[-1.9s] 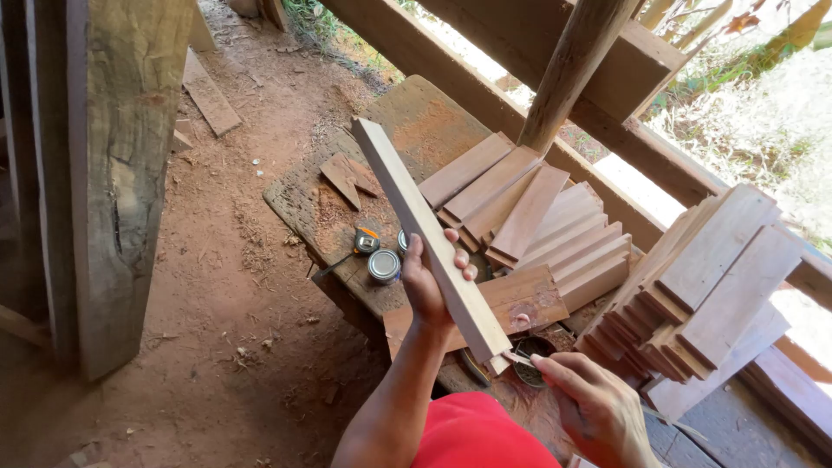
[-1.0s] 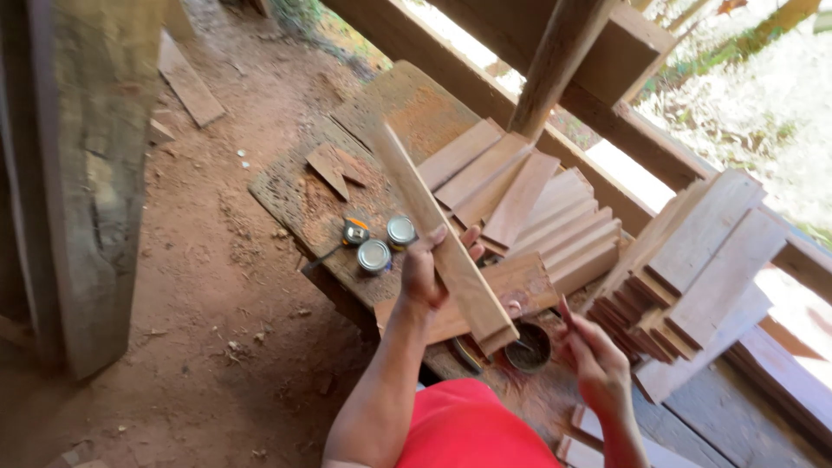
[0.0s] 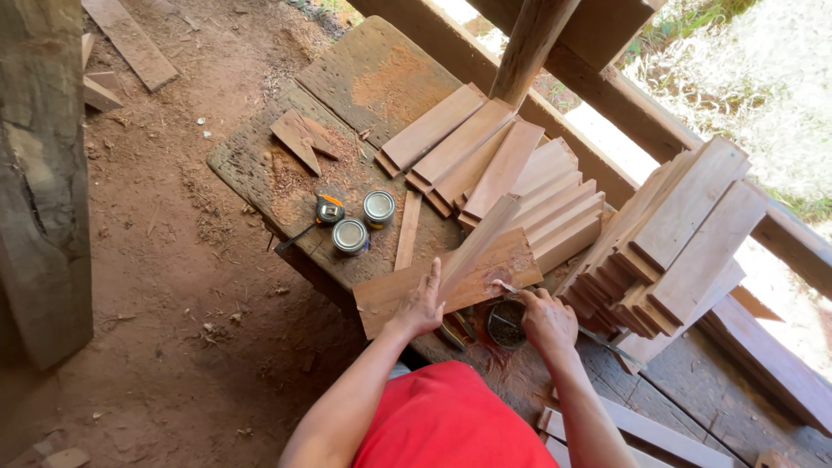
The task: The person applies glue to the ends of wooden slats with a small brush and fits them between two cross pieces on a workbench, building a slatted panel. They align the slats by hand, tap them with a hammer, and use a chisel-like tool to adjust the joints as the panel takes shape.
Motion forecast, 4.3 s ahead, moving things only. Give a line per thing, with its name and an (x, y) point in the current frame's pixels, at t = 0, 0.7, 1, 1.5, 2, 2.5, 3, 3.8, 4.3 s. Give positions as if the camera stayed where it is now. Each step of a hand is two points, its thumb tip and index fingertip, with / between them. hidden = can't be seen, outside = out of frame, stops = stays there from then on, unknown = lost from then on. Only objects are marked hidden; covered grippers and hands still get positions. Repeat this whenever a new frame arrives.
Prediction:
wooden slat with tenon ends: (462, 264) (438, 190) (454, 208) (462, 213) (465, 217) (462, 222) (455, 221) (455, 230) (461, 233)
long thin metal blade: (566, 321) (552, 320) (566, 334) (567, 337) (561, 338) (566, 335) (579, 341) (564, 343) (569, 344)
left hand: (441, 304)/(436, 260) (444, 220)/(438, 179) (441, 186)/(466, 186) (447, 194)/(471, 193) (451, 200)/(473, 199) (452, 199)/(466, 200) (444, 202)/(448, 188) (440, 209)/(457, 205) (449, 209)/(464, 211)
right hand: (530, 303)/(518, 296) (545, 314)/(536, 295) (545, 342)/(552, 313) (525, 326)/(534, 303) (526, 329)/(521, 304) (534, 330)/(534, 309) (543, 331)/(549, 307) (529, 336)/(531, 314) (526, 339)/(525, 321)

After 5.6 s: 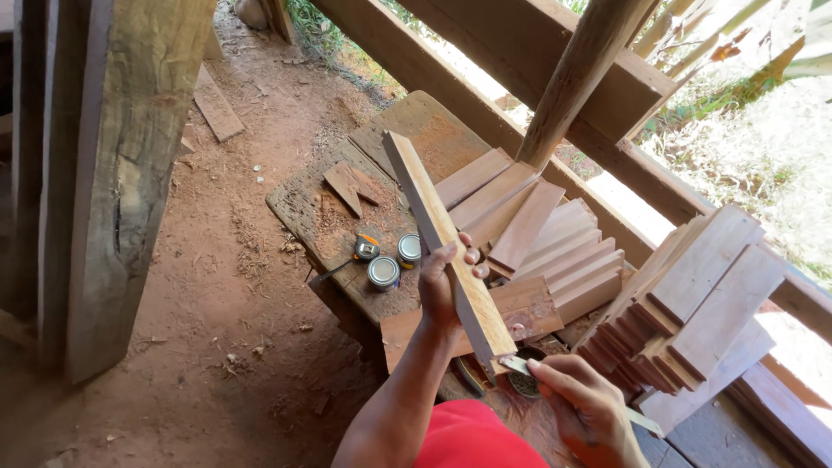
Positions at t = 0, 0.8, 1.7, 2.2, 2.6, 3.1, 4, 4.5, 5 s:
wooden slat with tenon ends: (449, 250) (366, 210) (399, 241) (389, 237) (406, 242) (400, 231) (383, 188) (432, 228) (431, 237)
long thin metal blade: (578, 395) (593, 408) (540, 381) (559, 397) (519, 360) (577, 385) (553, 403) (594, 403) (604, 389)
left hand: (454, 252)/(446, 223) (440, 272)/(386, 218) (429, 255)/(405, 223) (418, 252)/(406, 224) (425, 255)/(410, 224) (429, 258)/(402, 210) (464, 269)/(407, 214) (455, 260)/(437, 209) (436, 254)/(429, 204)
right hand: (546, 388)/(529, 367) (549, 379)/(538, 349) (515, 374)/(519, 340) (547, 392)/(543, 360) (520, 368)/(522, 346) (568, 387)/(575, 358) (548, 402)/(541, 370) (555, 393)/(545, 372) (586, 382)/(587, 360)

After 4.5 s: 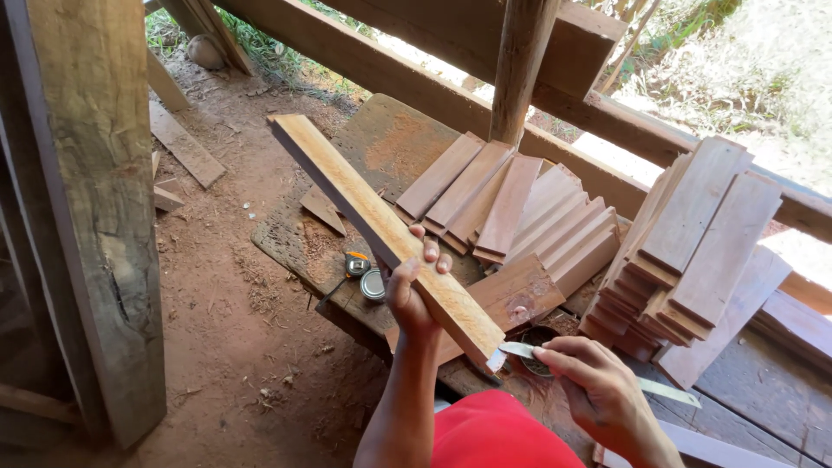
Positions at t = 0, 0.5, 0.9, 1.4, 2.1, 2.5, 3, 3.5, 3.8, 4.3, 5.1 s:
wooden slat with tenon ends: (387, 242) (391, 250) (289, 194) (397, 230) (409, 268) (428, 297) (438, 339) (441, 345) (439, 341) (446, 349) (457, 351)
long thin metal blade: (595, 373) (612, 351) (575, 332) (491, 326) (526, 316) (590, 369) (594, 378) (573, 356) (580, 370) (589, 321) (598, 336)
left hand: (419, 267)/(388, 220) (397, 267)/(383, 215) (384, 274)/(332, 214) (410, 289)/(415, 271) (385, 316)/(404, 266) (391, 336)/(414, 302) (426, 367)/(434, 351) (441, 371)/(438, 348) (440, 367)/(440, 349) (433, 371)/(445, 360) (441, 373)/(452, 364)
right hand: (555, 371)/(538, 354) (592, 348)/(587, 325) (574, 344)/(570, 315) (510, 315)/(512, 310) (541, 307)/(540, 295) (597, 344)/(604, 330) (560, 355)/(555, 335) (550, 349)/(544, 329) (549, 346)/(539, 331) (576, 319)/(568, 294) (579, 326)/(566, 306)

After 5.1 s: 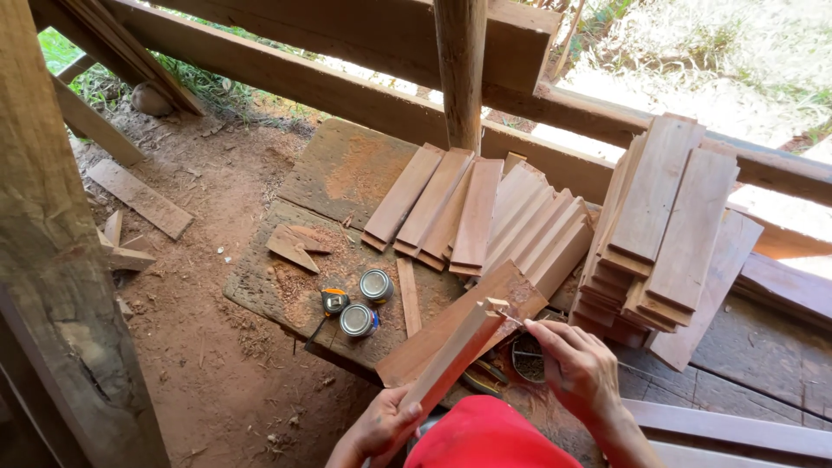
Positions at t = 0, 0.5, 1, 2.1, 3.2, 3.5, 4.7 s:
wooden slat with tenon ends: (435, 380) (443, 378) (440, 372) (435, 366) (412, 397) (412, 407) (390, 394)
long thin metal blade: (566, 348) (576, 343) (580, 358) (537, 346) (582, 356) (575, 354) (531, 344)
left hand: (421, 409)/(433, 393) (425, 409)/(434, 378) (425, 402)/(425, 371) (421, 398)/(422, 368) (408, 401)/(415, 407) (410, 402)/(411, 420) (401, 378)/(384, 393)
right hand: (546, 340)/(529, 322) (551, 344)/(546, 327) (551, 353)/(537, 333) (517, 339)/(510, 317) (540, 338)/(533, 322) (536, 335)/(528, 318) (510, 335)/(496, 324)

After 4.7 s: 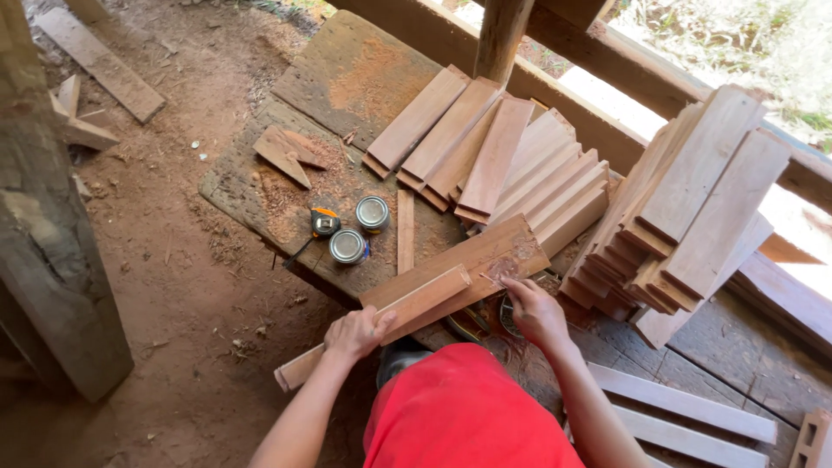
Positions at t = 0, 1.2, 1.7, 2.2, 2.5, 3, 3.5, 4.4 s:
wooden slat with tenon ends: (377, 326) (384, 326) (391, 322) (397, 318) (389, 327) (393, 335) (401, 310) (389, 322)
long thin metal blade: (530, 306) (533, 331) (515, 310) (523, 324) (557, 319) (550, 330) (548, 328) (493, 341)
left hand: (392, 314)/(370, 325) (394, 312)/(376, 326) (397, 315)/(383, 329) (406, 324)/(379, 322) (396, 322)/(379, 335) (401, 322)/(387, 339) (407, 330)/(388, 314) (393, 336)/(377, 325)
right hand: (511, 293)/(499, 280) (501, 311)/(492, 302) (514, 296)/(508, 279) (516, 309)/(508, 295) (547, 309)/(543, 291) (540, 313)/(537, 297) (544, 299)/(547, 275) (475, 339)/(461, 321)

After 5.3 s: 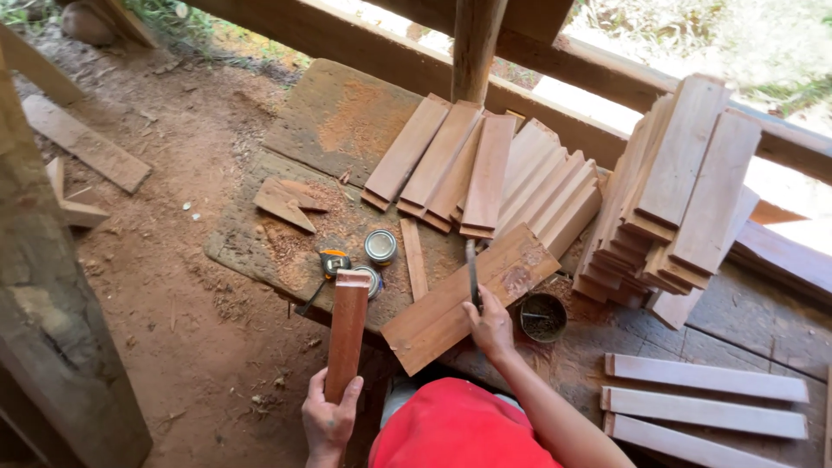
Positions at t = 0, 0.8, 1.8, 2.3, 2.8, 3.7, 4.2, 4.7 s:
wooden slat with tenon ends: (342, 367) (338, 349) (281, 382) (279, 354) (277, 327) (563, 395) (612, 434) (587, 444)
long thin metal blade: (474, 286) (491, 307) (385, 242) (354, 220) (327, 205) stops
wide wooden board with glue blob: (471, 299) (485, 302) (375, 257) (346, 223) (316, 210) stops
left hand: (357, 383)/(336, 372) (350, 373)/(336, 363) (302, 399)/(285, 393) unknown
right hand: (468, 307)/(477, 286) (480, 344)/(476, 344) (399, 279)/(393, 278) (361, 239)/(364, 245) (392, 354)/(382, 345) outside/(637, 464) (684, 452)/(676, 440) outside

